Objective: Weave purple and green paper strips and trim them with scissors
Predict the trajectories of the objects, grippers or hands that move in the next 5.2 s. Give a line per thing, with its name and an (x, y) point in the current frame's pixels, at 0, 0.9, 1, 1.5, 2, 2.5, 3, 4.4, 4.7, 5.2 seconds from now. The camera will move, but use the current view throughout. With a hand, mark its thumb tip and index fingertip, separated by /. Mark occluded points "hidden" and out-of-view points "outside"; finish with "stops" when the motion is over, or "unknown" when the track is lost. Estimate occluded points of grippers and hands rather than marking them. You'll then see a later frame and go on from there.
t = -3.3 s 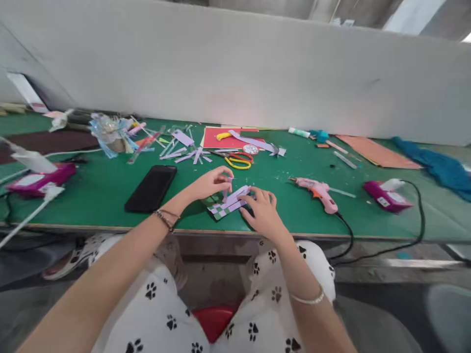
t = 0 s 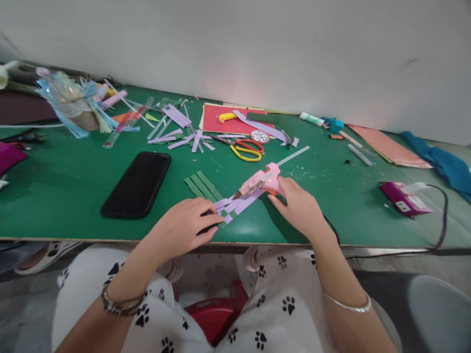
woven purple and green paper strips: (224, 205) (225, 205) (225, 205) (224, 205) (223, 202) (223, 202) (229, 197) (229, 200) stops
pink hot glue gun: (265, 180) (285, 171) (287, 171) (293, 169) (330, 183) (321, 180) (333, 188) stops
left hand: (215, 225)/(220, 223) (214, 225)/(219, 224) (214, 225)/(219, 224) (214, 223)/(220, 222) (177, 180)/(166, 152) (168, 168)/(160, 144) (224, 217)/(227, 207) (222, 217)/(226, 211) stops
right hand: (271, 194)/(271, 188) (288, 187)/(292, 182) (289, 187)/(293, 181) (295, 185)/(300, 177) (324, 193)/(337, 195) (320, 181)/(315, 175) (248, 183)/(243, 187) (257, 187)/(251, 190) (257, 186)/(252, 191) (257, 185)/(253, 194)

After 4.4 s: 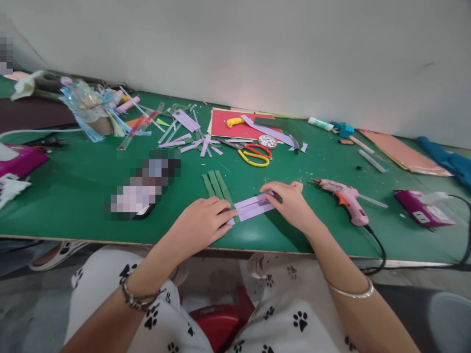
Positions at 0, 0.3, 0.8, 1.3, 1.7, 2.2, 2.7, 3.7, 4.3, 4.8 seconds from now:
woven purple and green paper strips: (238, 206) (237, 207) (237, 207) (236, 207) (237, 207) (231, 207) (236, 207) (228, 206) stops
left hand: (230, 224)/(235, 217) (230, 224)/(234, 218) (230, 224)/(233, 218) (230, 224)/(234, 218) (229, 223)/(234, 217) (229, 222)/(232, 212) (229, 222)/(232, 212) (130, 189)/(118, 172) (129, 194)/(115, 172) (146, 199)/(127, 170)
right hand: (266, 193)/(259, 195) (265, 192)/(260, 197) (266, 191)/(262, 199) (268, 192)/(260, 195) (276, 191)/(267, 188) (235, 232)/(235, 208) (268, 207)/(267, 192) (262, 211)/(260, 197) stops

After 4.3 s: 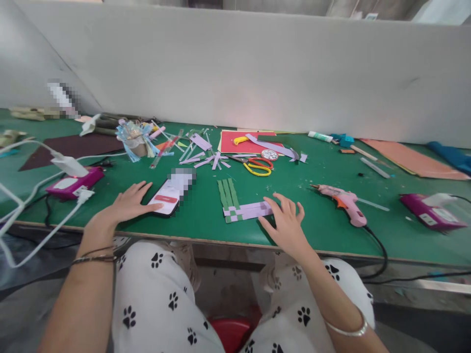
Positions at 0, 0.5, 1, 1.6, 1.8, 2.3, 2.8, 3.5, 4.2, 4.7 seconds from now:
left hand: (159, 199)/(149, 183) (173, 201)/(159, 180) (254, 245)/(247, 212) (241, 239)/(237, 210) (239, 238)/(237, 210) (251, 244)/(239, 208) (251, 244)/(238, 208) (250, 247)/(244, 216) (227, 214)/(228, 204) (227, 205)/(222, 191)
right hand: (263, 214)/(263, 203) (264, 215)/(263, 202) (254, 221)/(247, 206) (232, 240)/(238, 210) (231, 239)/(235, 209) (251, 226)/(252, 205) (257, 221)/(257, 204) (256, 222)/(258, 203) (265, 218)/(261, 203) (262, 218)/(257, 206)

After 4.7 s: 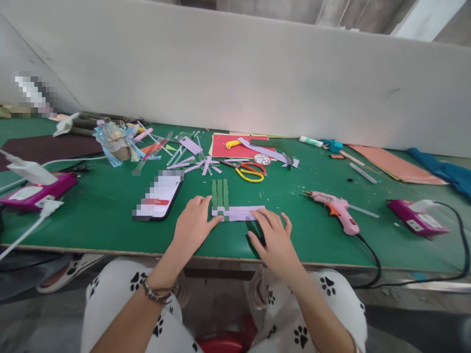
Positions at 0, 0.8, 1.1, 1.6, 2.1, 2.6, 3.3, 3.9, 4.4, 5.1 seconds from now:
woven purple and green paper strips: (225, 211) (234, 211) (232, 211) (232, 212) (233, 214) (233, 218) (234, 220) (232, 219) (228, 208) (212, 189)
left hand: (217, 215)/(211, 199) (228, 214)/(221, 182) (227, 219)/(225, 197) (226, 216)/(223, 193) (224, 216)/(222, 194) (229, 219)/(226, 200) (229, 220)/(227, 201) (232, 218)/(227, 226) (229, 205)/(228, 206) (216, 180)/(208, 189)
right hand: (254, 228)/(249, 215) (245, 213)/(246, 213) (240, 215)/(244, 220) (240, 220)/(256, 226) (241, 223)/(257, 231) (241, 218)/(244, 228) (241, 223)/(248, 234) (237, 216)/(240, 221) (254, 202)/(257, 210) (258, 180)/(249, 175)

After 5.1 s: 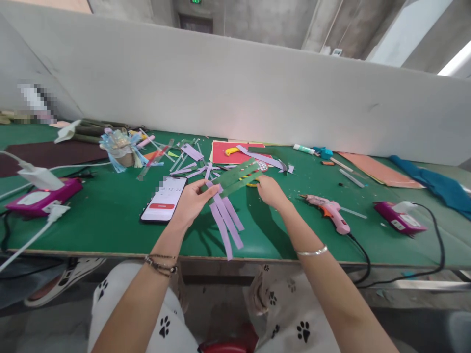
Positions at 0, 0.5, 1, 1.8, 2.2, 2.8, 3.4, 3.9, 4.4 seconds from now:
woven purple and green paper strips: (219, 192) (226, 198) (214, 186) (202, 178) (200, 177) (206, 181) (209, 183) (213, 186) (210, 189)
scissors with red and yellow handles: (252, 181) (248, 182) (247, 188) (242, 215) (246, 214) (249, 214) stops
left hand: (223, 185)/(215, 193) (226, 202)/(224, 200) (217, 185)/(217, 185) (205, 177)/(202, 179) (201, 175)/(198, 176) (209, 179)/(203, 181) (213, 182)/(206, 183) (217, 185)/(215, 190) (213, 187)/(215, 193)
right hand: (258, 185)/(249, 181) (242, 178)/(244, 174) unknown

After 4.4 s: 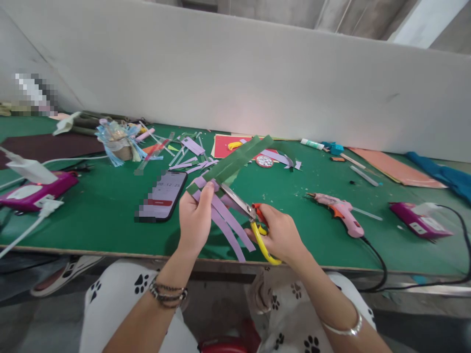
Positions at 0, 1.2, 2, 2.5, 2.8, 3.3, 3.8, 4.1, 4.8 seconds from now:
woven purple and green paper strips: (208, 186) (213, 188) (211, 187) (200, 177) (211, 177) (206, 182) (210, 185) (213, 187) (213, 188)
scissors with red and yellow handles: (254, 217) (258, 222) (267, 204) (269, 208) (250, 217) (252, 215) (252, 218) (253, 219) (253, 223)
left hand: (211, 183)/(214, 191) (219, 184)/(216, 201) (212, 180)/(206, 198) (210, 175)/(205, 177) (204, 176)/(208, 178) (218, 180)/(208, 185) (222, 185)/(216, 199) (225, 187)/(218, 200) (227, 189)/(220, 204)
right hand: (242, 223)/(258, 224) (250, 226)/(265, 230) (257, 214)/(263, 222) (259, 228)/(267, 222) (236, 239)/(252, 222) (236, 233)/(253, 221) (237, 231)/(255, 225) (240, 230)/(256, 227) (242, 240)/(260, 233)

